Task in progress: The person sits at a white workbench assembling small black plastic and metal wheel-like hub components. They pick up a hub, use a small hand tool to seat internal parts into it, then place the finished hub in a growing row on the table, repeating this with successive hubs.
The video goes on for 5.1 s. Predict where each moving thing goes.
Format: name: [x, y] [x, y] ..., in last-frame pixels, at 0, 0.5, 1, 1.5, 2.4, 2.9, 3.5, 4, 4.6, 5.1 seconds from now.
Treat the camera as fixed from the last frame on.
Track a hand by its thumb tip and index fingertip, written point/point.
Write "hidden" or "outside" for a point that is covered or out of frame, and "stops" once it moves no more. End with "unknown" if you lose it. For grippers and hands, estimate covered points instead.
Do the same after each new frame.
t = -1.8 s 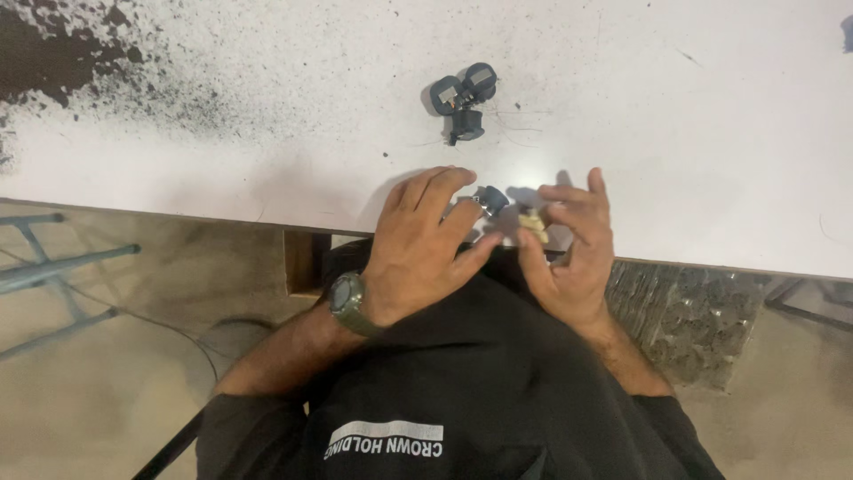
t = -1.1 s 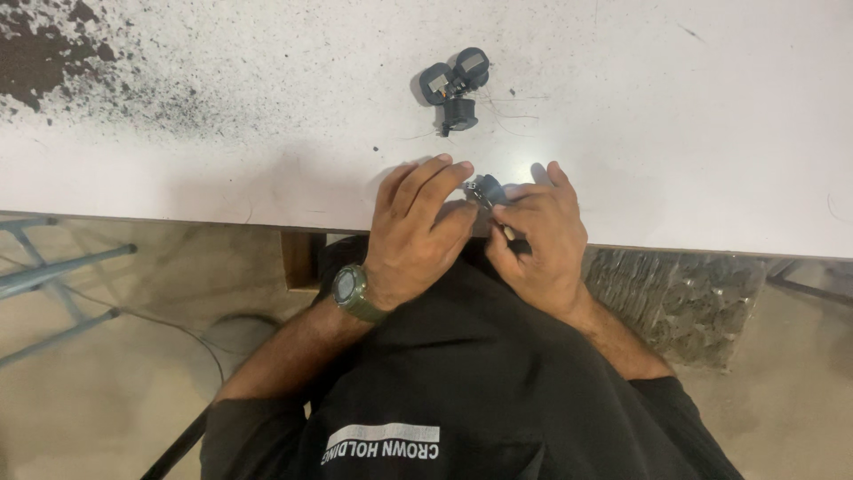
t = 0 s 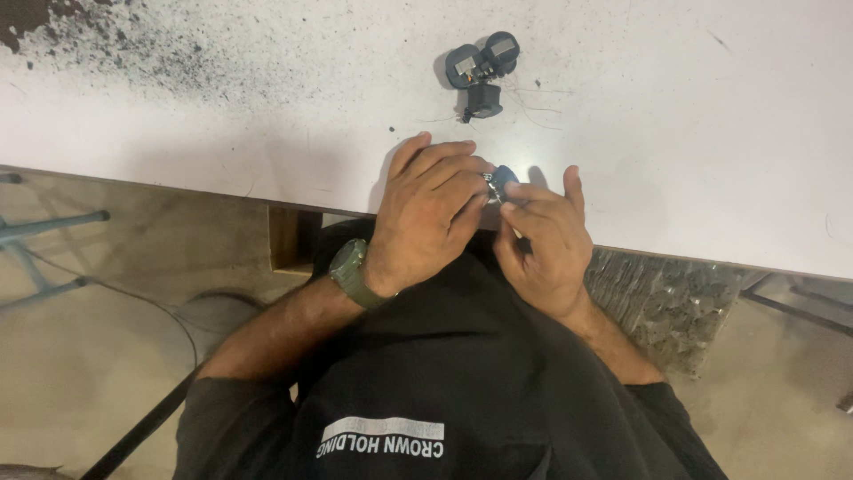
small blade tool with taped handle: [512, 227] [562, 142] [540, 149] [546, 151] [547, 154] [556, 173] [533, 217] [615, 156] [549, 145] [569, 184]
small black plastic hub piece: [501, 183] [518, 161] [519, 161] [533, 165] [528, 169] [526, 173] [521, 177] [674, 89] [792, 19] [792, 19]
small black plastic hub piece: [482, 101] [482, 101] [482, 101] [482, 101] [482, 101] [482, 101] [482, 101] [492, 82] [520, 172] [519, 168]
left hand: [478, 197]/[485, 184] [495, 195]/[485, 151] [480, 174]/[482, 167] [507, 163]/[506, 152] [497, 179]/[494, 165] [494, 187]/[484, 178] [495, 194]/[490, 183] [496, 114]/[473, 65] [500, 184]/[516, 166] [493, 185]/[496, 177]
right hand: [508, 215]/[510, 211] [528, 192]/[547, 159] [505, 188]/[528, 160] [512, 197]/[531, 166] [517, 199]/[534, 168] [528, 200]/[544, 179] [524, 214]/[530, 204] [615, 166]/[624, 156] [515, 197]/[535, 154] [540, 198]/[551, 189]

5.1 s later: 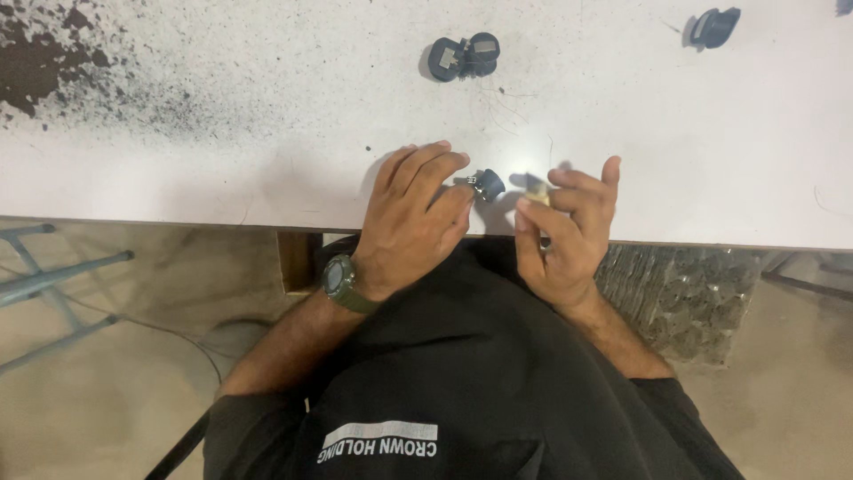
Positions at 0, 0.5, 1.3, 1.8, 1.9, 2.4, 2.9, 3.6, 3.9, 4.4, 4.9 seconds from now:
small blade tool with taped handle: [536, 195] [505, 227] [504, 232] [496, 228] [498, 226] [507, 161] [502, 172] [496, 217] [500, 229] [506, 226] [549, 174]
small black plastic hub piece: [486, 185] [485, 186] [486, 186] [483, 183] [482, 182] [481, 180] [480, 192] [482, 193] [486, 195] [489, 191] [558, 86]
left hand: [464, 203]/[465, 195] [469, 210]/[470, 201] [465, 202]/[463, 197] [459, 209]/[463, 195] [453, 203]/[452, 193] [457, 189]/[455, 176] [466, 203]/[467, 191] [461, 206]/[451, 199] [467, 211]/[456, 204] [469, 205]/[460, 198] [455, 78]/[464, 18]
right hand: [511, 210]/[518, 202] [494, 218]/[499, 209] [495, 223]/[499, 220] [493, 217]/[487, 214] [495, 218]/[487, 213] [480, 203]/[498, 173] [479, 212]/[493, 188] [492, 223]/[499, 214] [492, 223]/[502, 219] [501, 216]/[502, 208] [549, 193]/[544, 187]

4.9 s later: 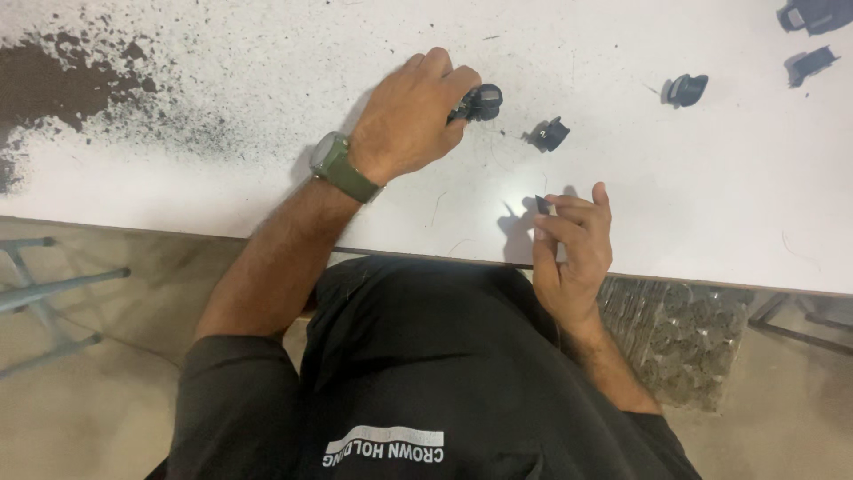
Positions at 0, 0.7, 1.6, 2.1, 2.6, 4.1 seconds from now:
small blade tool with taped handle: [542, 209] [495, 192] [500, 200] [490, 248] [489, 256] [507, 227]
small black plastic hub piece: [461, 105] [466, 215] stops
left hand: [461, 122]/[471, 73] [475, 233]/[463, 196] [459, 239]/[460, 226] [457, 240]/[457, 226] [454, 240]/[451, 239] [393, 207]/[390, 198]
right hand: [542, 227]/[538, 220] [472, 241]/[482, 203] [471, 240]/[489, 212] [485, 252]/[497, 241] [481, 250]/[483, 240] [500, 241]/[490, 231]

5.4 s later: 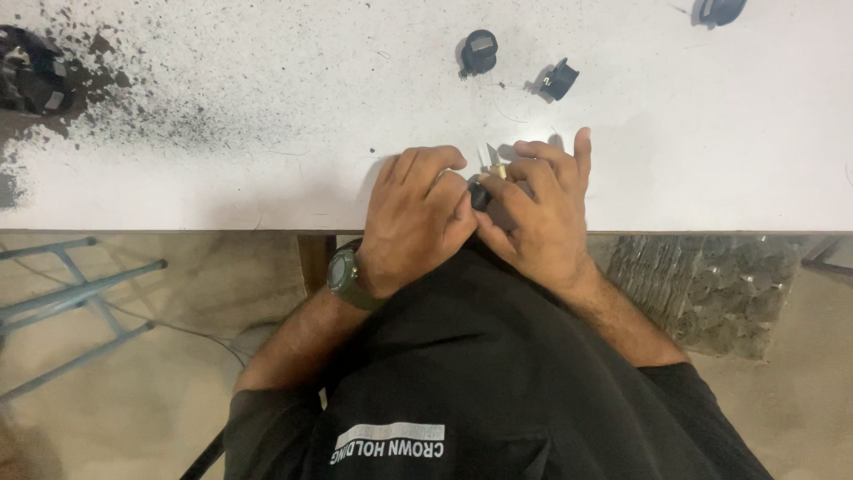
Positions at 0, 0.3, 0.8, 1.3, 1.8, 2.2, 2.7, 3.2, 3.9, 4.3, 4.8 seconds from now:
small blade tool with taped handle: [497, 165] [501, 163] [508, 228] [514, 230] [596, 154] [571, 148] [508, 150] [519, 158] [517, 166] [506, 216] [507, 225]
small black plastic hub piece: [477, 196] [478, 189] [489, 193] [492, 192] [590, 109] [715, 62] [776, 16] stops
small black plastic hub piece: [480, 51] [480, 51] [480, 51] [480, 51] [480, 51] [482, 83] [491, 177] [492, 185] stops
left hand: [464, 199]/[457, 191] [455, 199]/[449, 186] [474, 207]/[463, 199] [477, 207]/[466, 199] [443, 107]/[436, 72] [480, 101]/[474, 77] [482, 193]/[480, 173] [461, 247]/[441, 222] [471, 207]/[469, 200] [471, 210]/[470, 199] [480, 217]/[479, 203]
right hand: [476, 213]/[485, 181] [479, 209]/[488, 175] [500, 221]/[505, 212] [503, 222]/[507, 213] [589, 167]/[596, 153] [568, 173]/[559, 157] [488, 196]/[500, 162] [482, 204]/[512, 174] [488, 207]/[515, 182] [502, 219]/[514, 209] [499, 221]/[502, 212]

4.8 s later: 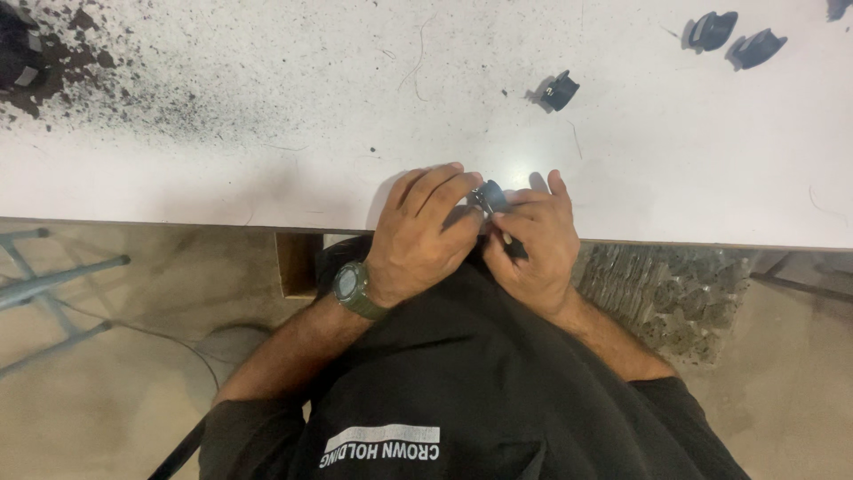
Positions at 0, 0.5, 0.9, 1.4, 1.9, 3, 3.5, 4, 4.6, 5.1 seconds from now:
small blade tool with taped handle: [503, 232] [504, 233] [502, 239] [520, 171] [519, 180] [517, 222] [504, 241] [506, 243] [510, 245] [524, 236]
left hand: [477, 222]/[478, 209] [471, 212]/[469, 204] [469, 214]/[470, 203] [472, 210]/[466, 167] [458, 214]/[459, 203] [457, 214]/[452, 200] [463, 209]/[458, 196] [465, 211]/[462, 200] [471, 213]/[468, 204] [471, 209]/[468, 195]
right hand: [494, 227]/[499, 219] [498, 231]/[505, 230] [497, 230]/[499, 227] [500, 220]/[513, 190] [487, 219]/[502, 195] [510, 231]/[519, 224] [492, 232]/[502, 228] [498, 235]/[503, 232] [503, 236]/[508, 235] [519, 218]/[527, 217]

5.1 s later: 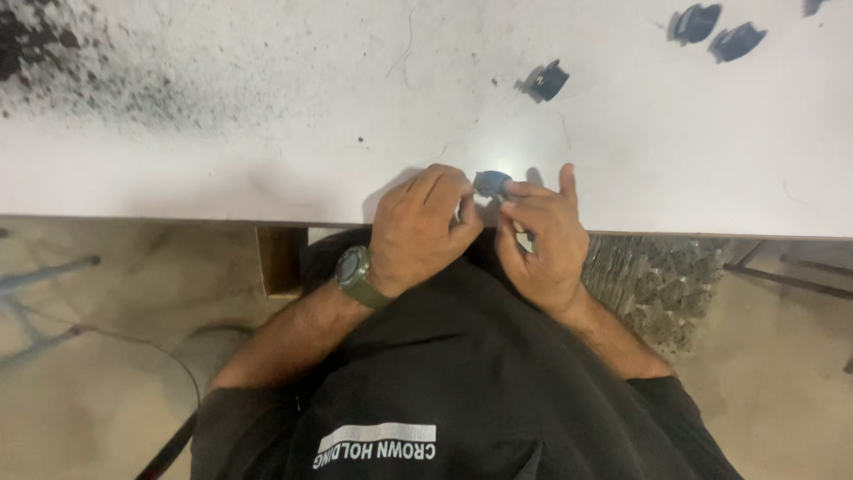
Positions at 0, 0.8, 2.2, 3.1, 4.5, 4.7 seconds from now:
small blade tool with taped handle: [516, 225] [729, 132] [215, 95] [489, 137] [486, 215] [484, 215]
small black plastic hub piece: hidden outside outside [463, 170] [471, 177] [469, 179]
left hand: [463, 198]/[460, 184] outside outside [448, 178]/[460, 153] [453, 201]/[454, 191] [459, 204]/[454, 197]
right hand: [510, 208]/[518, 206] [719, 149]/[746, 141] [185, 99]/[185, 87] [463, 195]/[474, 151] [479, 208]/[486, 199] [476, 208]/[483, 199]

